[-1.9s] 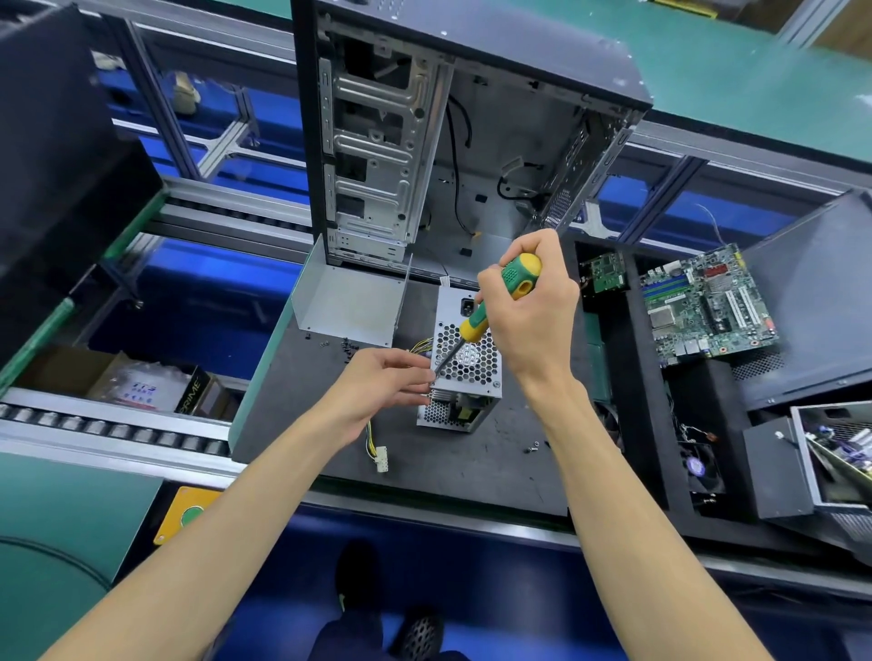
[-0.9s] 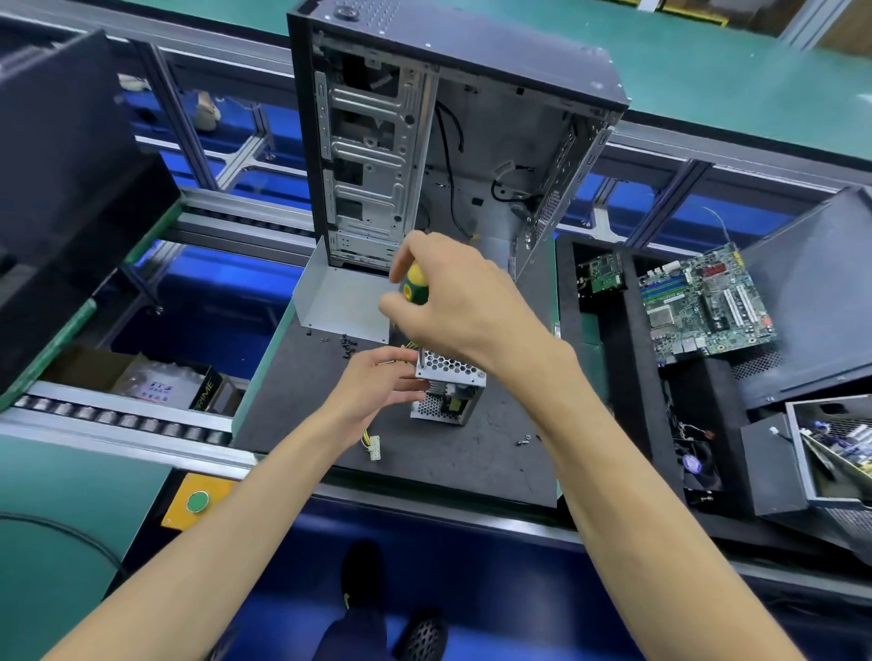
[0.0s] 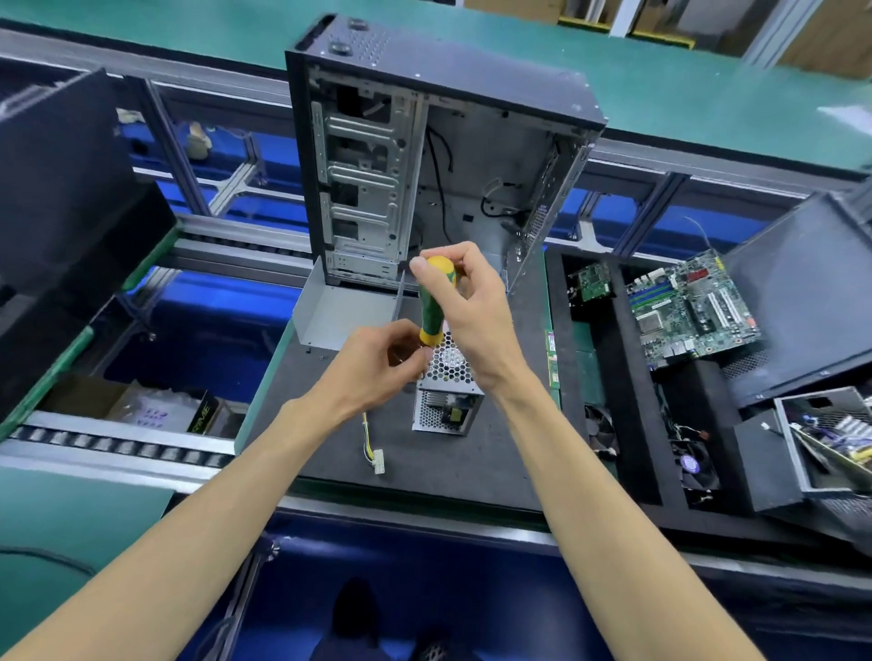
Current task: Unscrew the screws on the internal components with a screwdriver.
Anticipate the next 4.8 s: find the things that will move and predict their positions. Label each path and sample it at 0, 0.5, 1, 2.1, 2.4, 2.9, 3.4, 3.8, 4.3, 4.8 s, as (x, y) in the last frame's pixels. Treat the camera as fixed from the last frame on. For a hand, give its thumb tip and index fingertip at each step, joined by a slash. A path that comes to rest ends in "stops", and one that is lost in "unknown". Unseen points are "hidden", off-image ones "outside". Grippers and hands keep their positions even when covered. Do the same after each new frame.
open metal power supply unit with wires: (448, 379) (444, 368) stops
left hand: (428, 350)/(429, 354) (400, 366)/(402, 359) (422, 367)/(428, 373) (424, 380)/(436, 377) (429, 383)/(444, 380) (423, 385)/(443, 378) (421, 386)/(442, 377) (421, 386)/(443, 378) (422, 387)/(443, 377) (407, 390)/(414, 375)
right hand: (417, 263)/(424, 264) (463, 248)/(463, 266) (442, 239)/(440, 260) (470, 242)/(436, 243) (452, 244)/(446, 251) (435, 244)/(427, 257) (431, 239)/(416, 253) (429, 245)/(422, 256) (457, 239)/(415, 251) (467, 235)/(421, 251)

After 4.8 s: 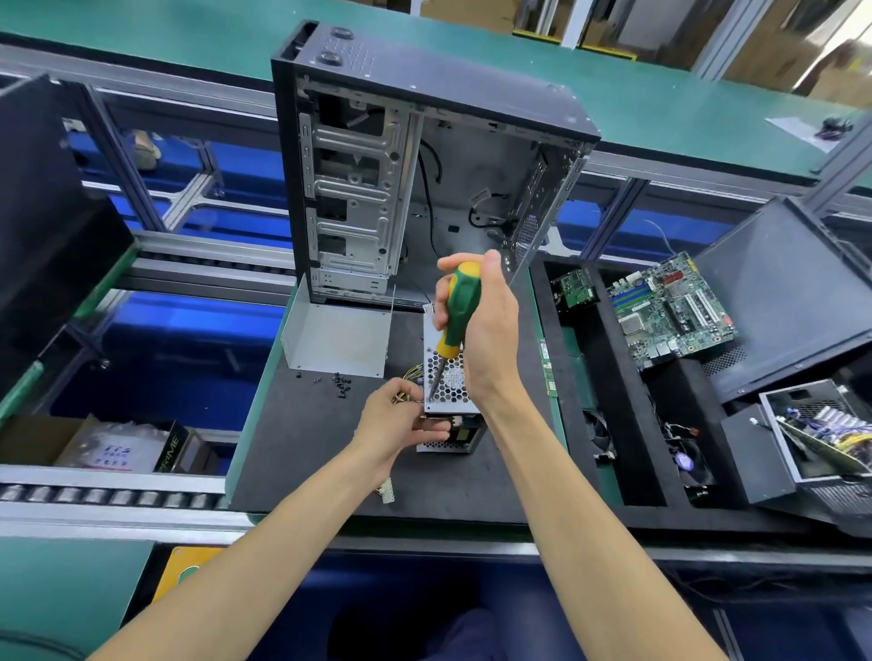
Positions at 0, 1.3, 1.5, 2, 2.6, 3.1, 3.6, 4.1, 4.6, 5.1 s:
green and yellow screwdriver: (452, 334) (454, 335) (453, 333) (456, 334) (457, 343) (464, 338) (471, 334) (488, 330) (537, 341) (600, 362)
left hand: (414, 413)/(421, 397) (434, 411)/(428, 407) (432, 412)/(426, 407) (436, 412)/(428, 406) (432, 410)/(424, 403) (433, 397)/(437, 396) (435, 393)/(435, 393) (434, 394)/(430, 398) (429, 394)/(425, 395) (535, 404)/(551, 419)
right hand: (483, 252)/(436, 270) (468, 250)/(452, 275) (483, 249)/(437, 249) (491, 252)/(455, 254) (459, 257)/(458, 280) (489, 249)/(468, 282) (505, 250)/(476, 277) (535, 250)/(505, 271) (588, 267)/(562, 281) (646, 299)/(630, 311)

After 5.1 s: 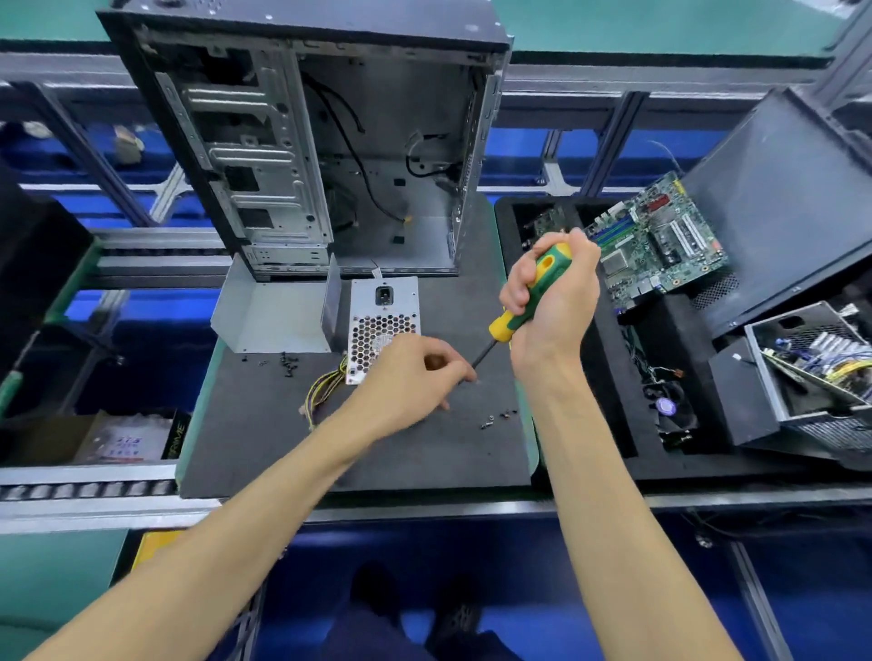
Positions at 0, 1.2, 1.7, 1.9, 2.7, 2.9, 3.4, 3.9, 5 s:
green and yellow screwdriver: (514, 316) (529, 309) (457, 309) (440, 308) (397, 303) (407, 301) (422, 296) (414, 301) (412, 276)
left hand: (454, 369)/(471, 384) (416, 391)/(438, 396) (416, 379)/(401, 356) (416, 378)/(402, 356) (428, 383)/(417, 359) (410, 392)/(414, 353) (392, 384)/(414, 342) (387, 385)/(412, 346) (418, 366)/(415, 360)
right hand: (563, 237)/(536, 254) (593, 240)/(571, 257) (497, 243)/(477, 263) (459, 227)/(443, 249) (413, 213)/(380, 219) (432, 209)/(409, 220) (453, 217)/(411, 215) (443, 224)/(406, 223) (394, 213)/(420, 227)

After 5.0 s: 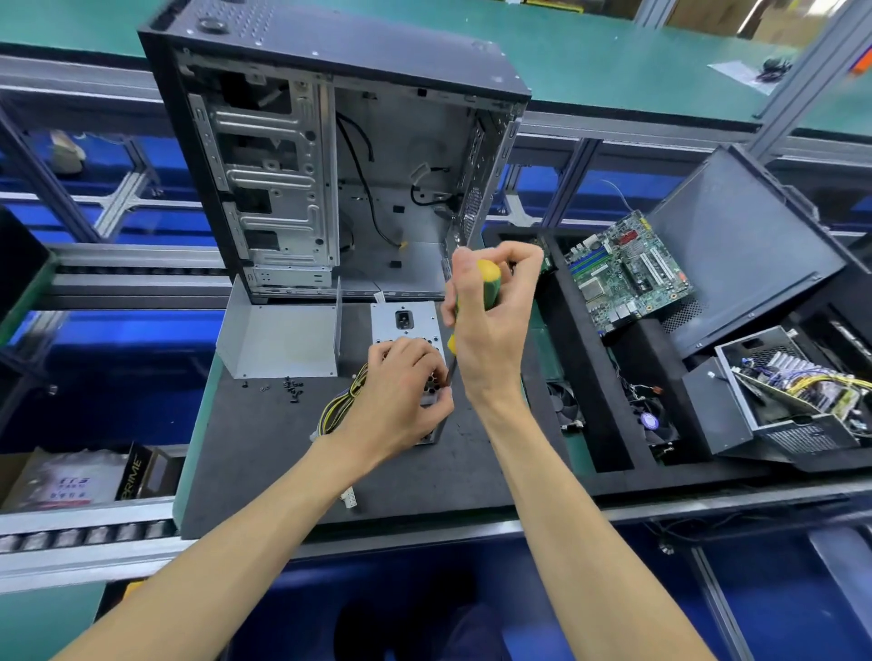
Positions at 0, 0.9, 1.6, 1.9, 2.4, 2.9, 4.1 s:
green and yellow screwdriver: (474, 303) (470, 326) (552, 276) (617, 316) (608, 385) (601, 356) (565, 425)
left hand: (445, 388)/(442, 382) (450, 388)/(434, 383) (456, 368)/(446, 372) (527, 403)/(543, 398) (496, 445)/(510, 445) (498, 435)/(511, 438) (512, 402)/(522, 405)
right hand: (465, 245)/(480, 258) (460, 259)/(471, 272) (587, 231)/(549, 229) (647, 276)/(598, 286) (592, 358)/(587, 348) (596, 333)/(588, 357) (542, 411)/(554, 413)

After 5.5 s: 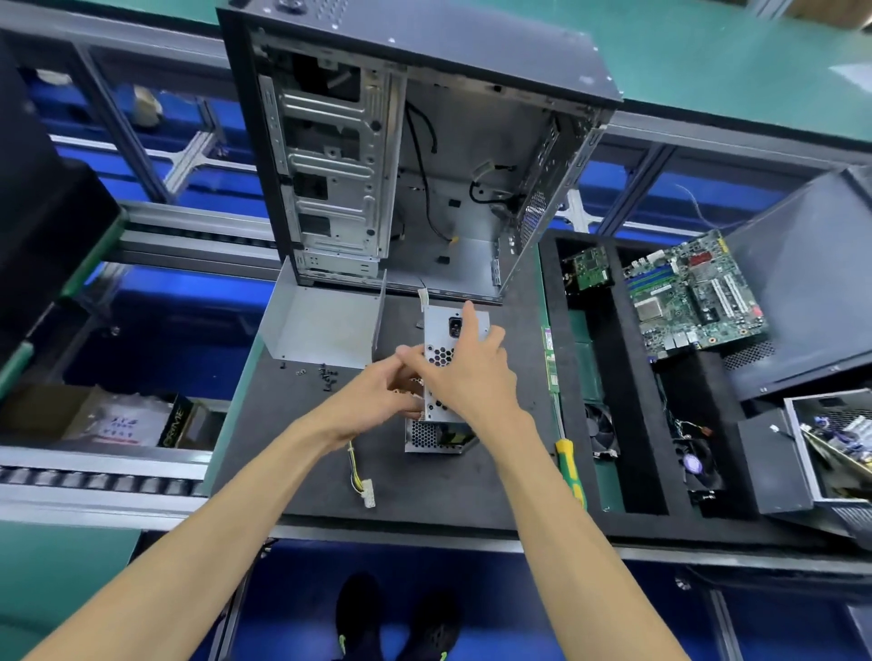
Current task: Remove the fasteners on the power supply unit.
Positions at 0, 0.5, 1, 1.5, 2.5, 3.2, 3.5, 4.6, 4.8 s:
open metal power supply unit with wires: (447, 382) (479, 400) (426, 428) (416, 421) (414, 438) (413, 425) stops
small black cooling fan: hidden (501, 384) (473, 435) (462, 428) (455, 403) (433, 278) (425, 281) (470, 296) (469, 318)
left hand: (417, 406)/(441, 352) (368, 371)/(373, 366) (384, 357)/(379, 397) (373, 383)/(357, 375) (453, 443)/(462, 375) (410, 270)/(435, 286) (411, 277)/(416, 290) (443, 320)/(454, 266) (424, 319)/(434, 301)
right hand: (402, 347)/(469, 302) (501, 345)/(533, 315) (474, 391)/(476, 375) (468, 388)/(469, 367) (474, 378)/(468, 364) (430, 353)/(421, 361) (461, 334)/(444, 340) (474, 276)/(477, 284) (471, 299)/(473, 314)

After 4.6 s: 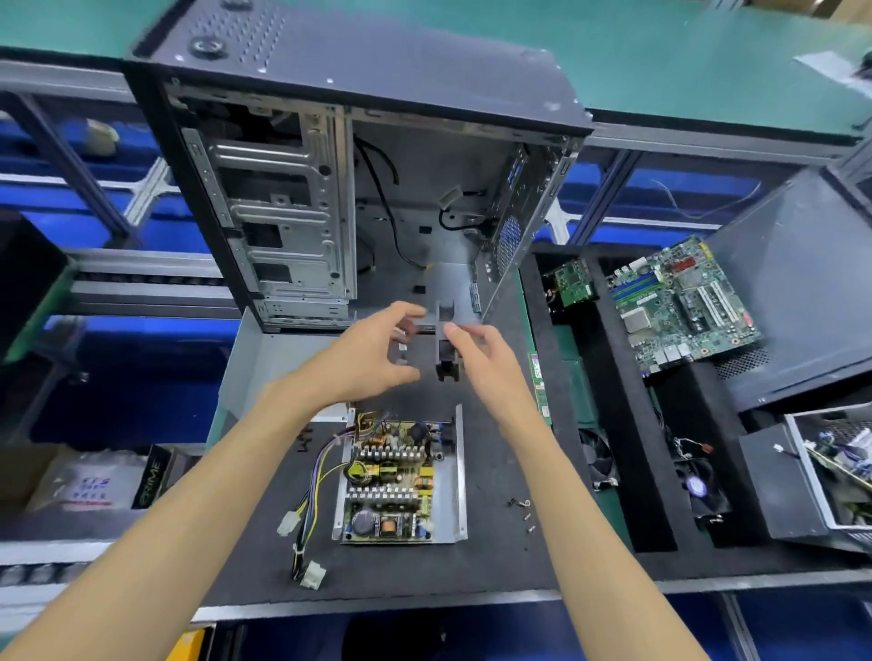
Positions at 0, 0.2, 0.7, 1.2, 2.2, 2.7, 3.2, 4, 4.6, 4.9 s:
green and yellow screwdriver: (565, 498) (565, 498) (565, 498) (565, 498) (555, 449) (566, 489) (558, 378) (461, 419) (472, 431) (459, 433)
open metal power supply unit with wires: (398, 484) (398, 484) (398, 484) (403, 489) (409, 498) (409, 498) (409, 498) (398, 489) stops
small black cooling fan: (447, 343) (449, 358) (439, 364) stops
left hand: (420, 372)/(427, 310) (400, 367)/(410, 346) (406, 392)/(415, 384) (424, 424)/(426, 404) (515, 426)/(530, 423) (530, 449)/(545, 453) (487, 397)/(510, 401) (435, 438)/(438, 415) (434, 426)/(440, 409) (427, 417)/(429, 405)
right hand: (450, 322)/(454, 325) (450, 338)/(454, 351) (443, 340)/(444, 354) (455, 388)/(439, 400) (565, 459)/(568, 453) (569, 508)/(581, 509) (586, 395)/(613, 389) (485, 361)/(459, 389) (499, 390)/(477, 409) (470, 399)/(453, 418)

